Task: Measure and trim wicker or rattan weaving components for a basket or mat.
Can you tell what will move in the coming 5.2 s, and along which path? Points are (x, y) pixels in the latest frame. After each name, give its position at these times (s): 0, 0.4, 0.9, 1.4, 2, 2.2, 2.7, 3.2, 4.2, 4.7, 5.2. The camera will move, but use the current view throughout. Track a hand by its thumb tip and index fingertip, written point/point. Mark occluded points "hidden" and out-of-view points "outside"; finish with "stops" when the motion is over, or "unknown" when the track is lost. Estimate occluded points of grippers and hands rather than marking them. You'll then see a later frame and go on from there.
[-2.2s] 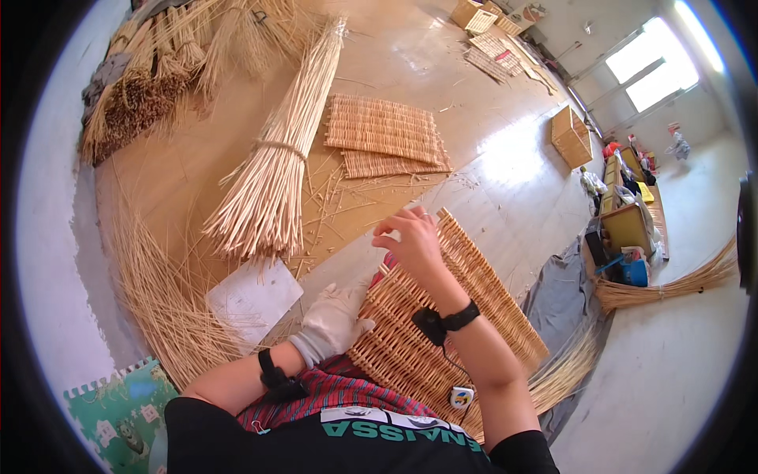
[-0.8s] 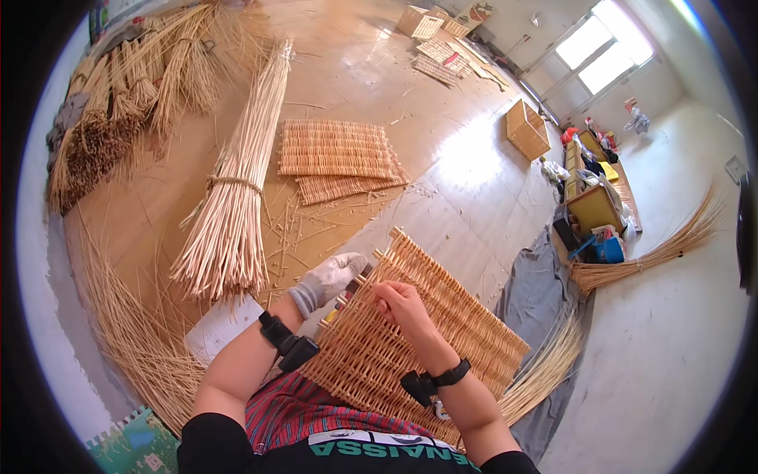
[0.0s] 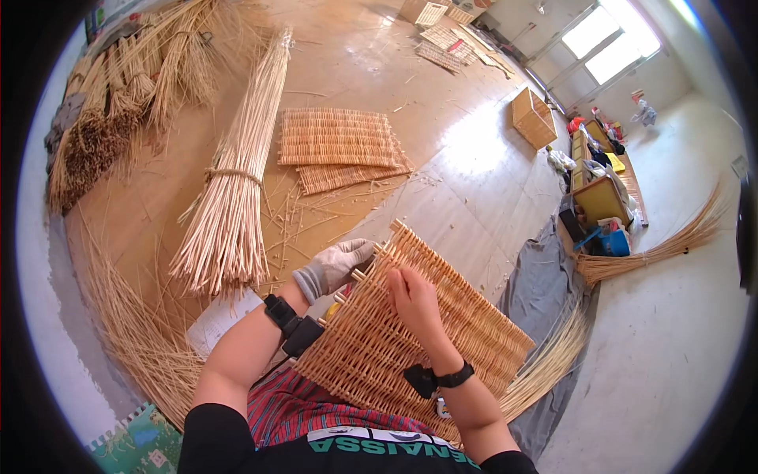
rectangular woven wicker panel: (409, 332) (412, 332) (410, 334) (409, 338) (415, 330) (417, 332) (425, 337) (420, 342) (430, 346) (367, 290) (359, 284)
small white tape measure: (443, 408) (443, 408) (443, 408) (443, 408) (444, 405) (444, 404) (444, 404) (411, 419) (438, 436) (478, 451) (468, 436)
left hand: (368, 242)/(377, 250) (384, 231)/(385, 234) (338, 221)/(346, 217) (340, 280)/(347, 274) (315, 353)/(312, 323) (311, 343)/(311, 313) (340, 366)/(348, 353) (354, 403)/(354, 402) (297, 329)/(303, 331) (227, 266)/(230, 268) (219, 267)/(220, 270)
right hand: (388, 273)/(392, 284) (377, 299)/(383, 300) (392, 283)/(394, 264) (380, 299)/(377, 257) (426, 404)/(438, 391) (429, 398)/(439, 391) (426, 406)/(434, 383) (384, 425)/(394, 389) (419, 428)/(427, 431) (459, 444)/(463, 445) (450, 429)/(452, 426)

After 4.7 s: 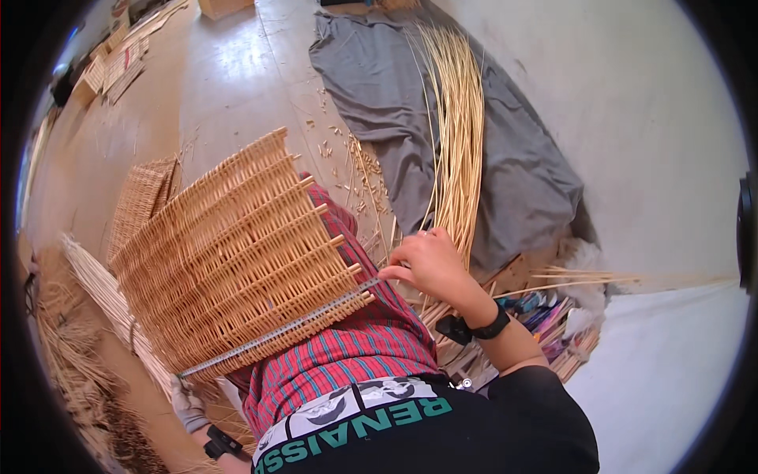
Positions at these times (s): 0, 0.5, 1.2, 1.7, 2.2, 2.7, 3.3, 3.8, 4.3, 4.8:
rectangular woven wicker panel: (231, 258) (220, 265) (225, 273) (203, 278) (210, 278) (203, 284) (197, 281) (197, 277) (162, 320) (173, 308)
small white tape measure: (403, 268) (374, 266) (312, 257) (236, 319) (243, 313) (240, 315) (244, 324) stops
long thin wicker strand: hidden hidden hidden hidden hidden hidden (235, 431) (143, 409) (94, 228) (79, 185)
left hand: (170, 375)/(173, 372) (166, 382)/(170, 381) (197, 375)/(188, 364) (268, 436)/(268, 435) (287, 401)/(288, 400) (291, 378)/(291, 379) (239, 424)/(238, 418) (180, 371)/(183, 365) (133, 327)/(131, 315) (108, 272)/(116, 264)
right hand: (381, 281)/(399, 270) (358, 276)/(369, 266) (311, 263)/(318, 252) (243, 318)/(239, 310) (242, 311)/(243, 303) (239, 309)/(238, 305) (244, 322)/(239, 316) (248, 332)/(240, 319) (112, 261)/(117, 259) (103, 245)/(106, 240)

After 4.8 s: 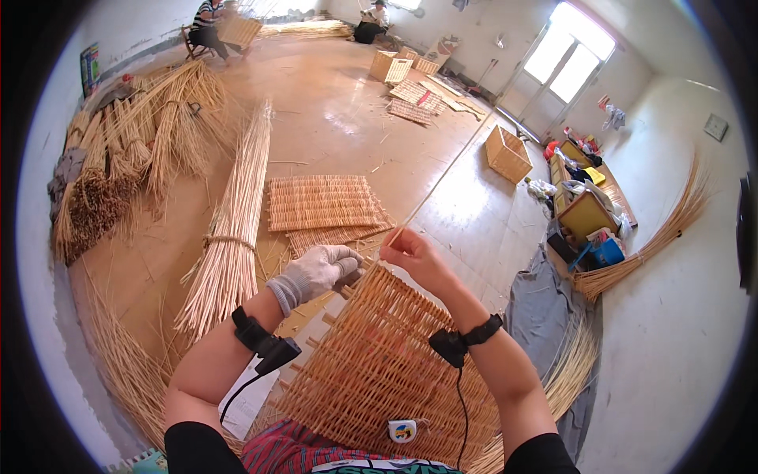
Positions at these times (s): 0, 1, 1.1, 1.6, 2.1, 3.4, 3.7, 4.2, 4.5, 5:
long thin wicker strand: (429, 196) hidden hidden (328, 285) (336, 311) hidden hidden hidden hidden hidden
left hand: (354, 261)/(361, 265) (366, 272)/(367, 280) (367, 272)/(367, 280) (327, 269)/(328, 268) (323, 345)/(326, 339) (263, 375)/(261, 369) (266, 410)/(274, 400) (268, 410)/(278, 398) (264, 407)/(277, 385) (292, 410)/(285, 377)
right hand: (382, 249)/(383, 247) (357, 252)/(363, 262) (356, 253)/(364, 265) (347, 253)/(346, 276) (342, 255)/(349, 280) (313, 391)/(290, 357) (314, 395)/(292, 365) (313, 411)/(281, 391) (311, 409)/(279, 388) (307, 410)/(294, 381)

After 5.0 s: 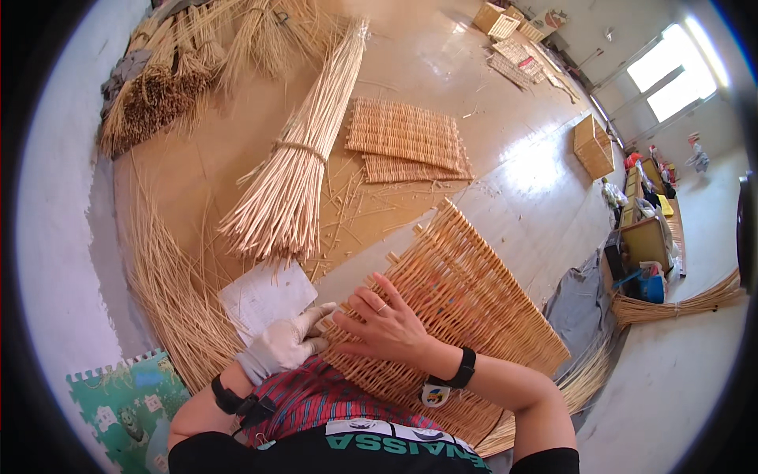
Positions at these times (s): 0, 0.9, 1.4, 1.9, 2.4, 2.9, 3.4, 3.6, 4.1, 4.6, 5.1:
rectangular woven wicker panel: (445, 320) (465, 338) (468, 345) (468, 345) (460, 349) (446, 333) (443, 327) (448, 333) (445, 333) (436, 331) (452, 340)
small white tape measure: (435, 395) (428, 391) (453, 391) (521, 323) (548, 351) (545, 366) (530, 361) (523, 370) (531, 367) (532, 369) (524, 371)
left hand: (324, 346)/(328, 307) (414, 272)/(404, 234) (428, 366)/(431, 359) (407, 213)/(406, 214) (402, 215)/(405, 192) (378, 192)/(379, 168) (382, 184)/(384, 163) (391, 186)/(394, 164) (390, 183)/(394, 161) (393, 184)/(386, 154) (427, 235)/(400, 173)
right hand: (340, 351)/(338, 316) (402, 392)/(405, 378) (416, 397)/(431, 366) (505, 310)/(505, 311) (538, 337)/(539, 340) (540, 358)/(540, 358) (522, 359)/(522, 356) (510, 365)/(517, 365) (523, 362)/(518, 363) (527, 361)/(518, 366) (522, 365)/(517, 374)

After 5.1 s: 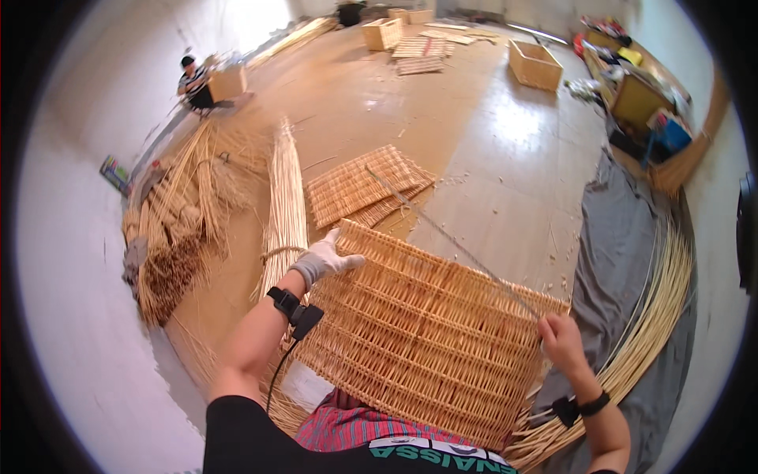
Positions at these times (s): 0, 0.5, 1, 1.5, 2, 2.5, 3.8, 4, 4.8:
rectangular woven wicker panel: (426, 337) (413, 325) (426, 330) (428, 327) (432, 326) (430, 340) (425, 338) (435, 339) (443, 340)
small white tape measure: (547, 328) (557, 326) (558, 331) (579, 322) (580, 320) (561, 316) (547, 377) (558, 388) (545, 405)
left hand: (365, 262)/(335, 227) (374, 258)/(343, 227) (383, 238)/(351, 215) (363, 257)/(323, 229) (363, 262)/(325, 232) (341, 267)/(325, 237) (287, 298)/(290, 293) (306, 302)/(309, 299) (293, 319)/(296, 305)
right hand: (542, 323)/(546, 334) (551, 321)/(558, 328) (553, 327)/(556, 335) (576, 321)/(573, 328) (574, 320)/(575, 328) (555, 312)/(558, 320) (539, 379)/(541, 375) (546, 389)/(548, 384) (536, 403)/(536, 403)

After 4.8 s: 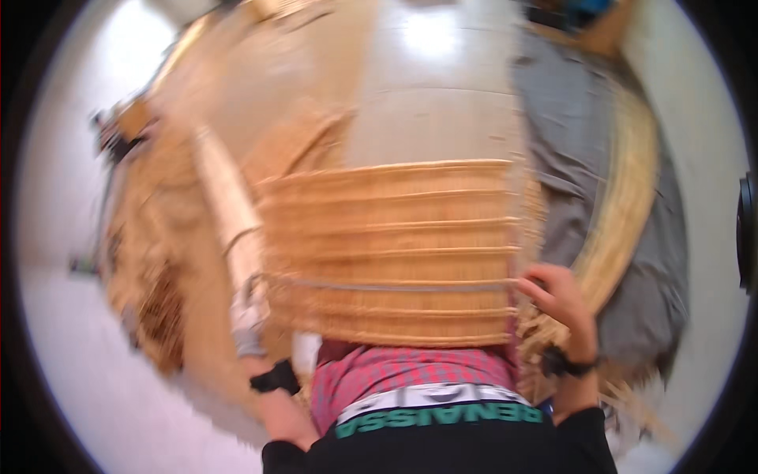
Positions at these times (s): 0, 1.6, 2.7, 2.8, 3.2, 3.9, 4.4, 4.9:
rectangular woven wicker panel: (388, 252) (383, 246) (410, 236) (426, 233) (425, 239) (381, 243) stops
small white tape measure: (529, 284) (515, 318) hidden hidden hidden hidden hidden hidden
white-handled cutting shears: hidden hidden hidden hidden hidden (478, 365) (346, 336) (352, 338)
left hand: (251, 297)/(249, 282) (256, 310)/(255, 302) (278, 317)/(273, 298) (279, 302)/(278, 288) (281, 292)/(280, 281) (305, 323)/(313, 318) (311, 328)/(319, 326) (317, 321)/(321, 318)
right hand: (518, 285)/(519, 285) (508, 320)/(507, 318) (483, 367)/(492, 366) (494, 371)/(498, 372) (500, 371)/(506, 363) (466, 391)/(461, 349) (338, 361)/(373, 336) (341, 356)/(362, 323)

